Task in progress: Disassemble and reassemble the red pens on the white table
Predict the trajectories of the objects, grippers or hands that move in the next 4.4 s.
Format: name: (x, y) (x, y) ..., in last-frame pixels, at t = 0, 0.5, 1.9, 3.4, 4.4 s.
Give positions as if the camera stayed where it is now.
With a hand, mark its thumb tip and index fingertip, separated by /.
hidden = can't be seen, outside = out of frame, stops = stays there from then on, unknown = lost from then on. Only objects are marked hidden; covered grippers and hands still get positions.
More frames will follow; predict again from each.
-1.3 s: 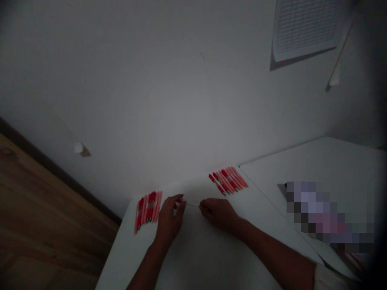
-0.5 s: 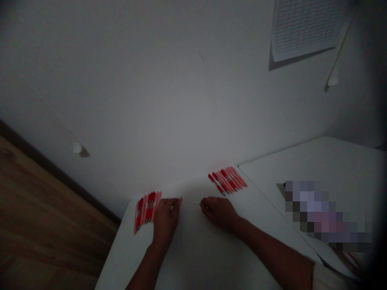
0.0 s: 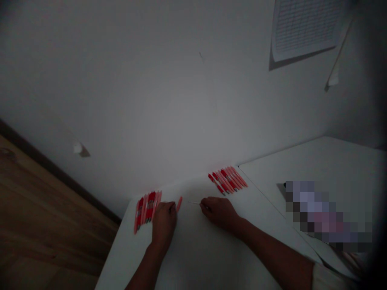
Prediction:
thin white ink refill: (199, 205) (199, 204) (191, 202) (188, 201) (186, 200)
left hand: (174, 206)/(176, 205) (173, 204)/(175, 202) (182, 201)/(182, 199) (183, 211)/(183, 213) (183, 210)/(184, 213)

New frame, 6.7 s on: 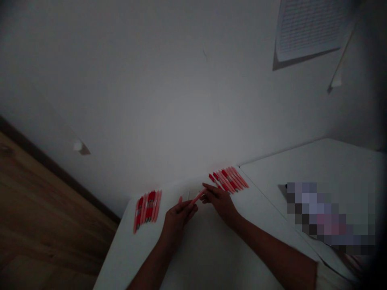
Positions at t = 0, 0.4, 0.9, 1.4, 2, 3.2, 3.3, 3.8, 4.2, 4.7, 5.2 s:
translucent red upper pen barrel: (198, 197) (199, 196) (199, 197) (202, 195) (202, 194) (209, 198) (210, 201) stops
small red pen plunger: hidden hidden hidden hidden hidden (186, 208) (186, 208) (194, 205) stops
right hand: (204, 191)/(201, 184) (204, 192)/(201, 185) (201, 195)/(199, 191) (202, 196)/(201, 197) (202, 194)/(201, 196) (206, 201)/(206, 193) (204, 200)/(204, 194) (197, 206)/(196, 205) (201, 199)/(201, 200) (205, 209)/(202, 207) (205, 209)/(202, 206)

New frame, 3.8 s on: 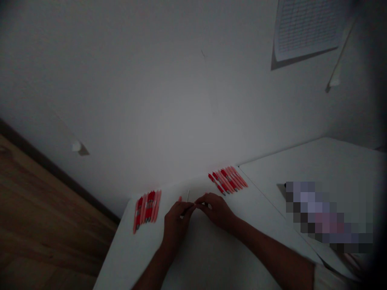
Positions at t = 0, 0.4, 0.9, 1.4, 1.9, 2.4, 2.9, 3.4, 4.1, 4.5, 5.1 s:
small red pen plunger: (194, 205) (191, 204) (190, 204) (191, 206) (191, 207) (191, 207) (191, 206) (186, 198) (190, 201) (193, 202) (194, 203)
left hand: (194, 208)/(195, 207) (190, 206)/(191, 205) (188, 207)/(190, 206) (191, 207)/(192, 205) (170, 200)/(171, 196) (183, 203)/(182, 200) (190, 207)/(191, 206) (183, 202)/(184, 200) (187, 204)/(188, 203) (189, 206)/(191, 204) (189, 206)/(192, 205)
right hand: (197, 206)/(196, 205) (201, 199)/(201, 200) (204, 208)/(202, 207) (205, 209)/(202, 206) (219, 183)/(213, 183) (217, 183)/(213, 184) (213, 187)/(209, 188) (202, 205)/(199, 201) (201, 202)/(199, 202) stops

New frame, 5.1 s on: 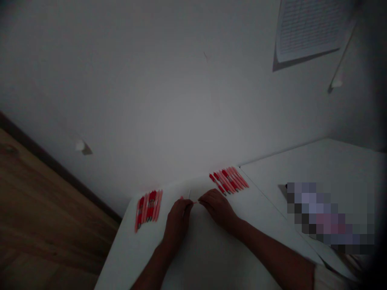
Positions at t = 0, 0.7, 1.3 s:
right hand: (201, 202)/(198, 203) (200, 207)/(198, 205) (209, 201)/(209, 192)

